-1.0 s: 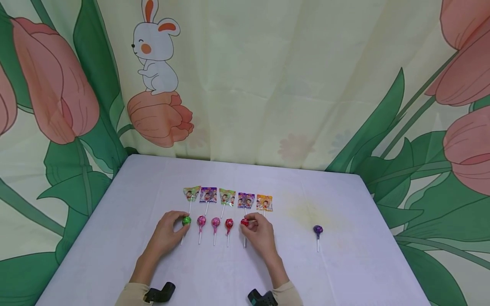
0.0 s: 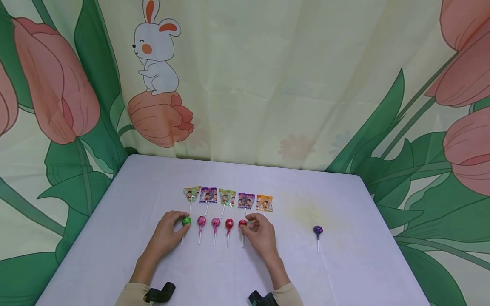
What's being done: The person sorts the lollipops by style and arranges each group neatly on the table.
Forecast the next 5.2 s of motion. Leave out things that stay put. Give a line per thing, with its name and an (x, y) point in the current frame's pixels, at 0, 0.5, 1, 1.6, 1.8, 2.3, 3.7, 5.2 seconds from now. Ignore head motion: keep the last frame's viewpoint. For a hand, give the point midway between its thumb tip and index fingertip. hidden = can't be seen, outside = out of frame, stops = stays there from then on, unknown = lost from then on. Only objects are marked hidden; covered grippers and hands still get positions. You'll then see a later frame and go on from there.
right hand: (245, 224) (254, 226) (265, 224) (280, 222) (284, 222) (290, 221) (316, 221) (322, 230)

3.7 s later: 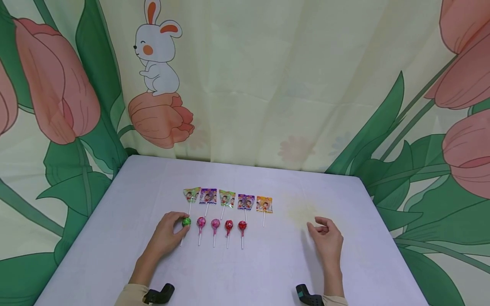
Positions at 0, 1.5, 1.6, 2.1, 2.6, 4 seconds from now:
purple round lollipop: hidden (318, 231) (318, 231) (315, 231) (307, 229) (283, 227)
right hand: (315, 223) (322, 232) (322, 232) (318, 231) (309, 229) (285, 227)

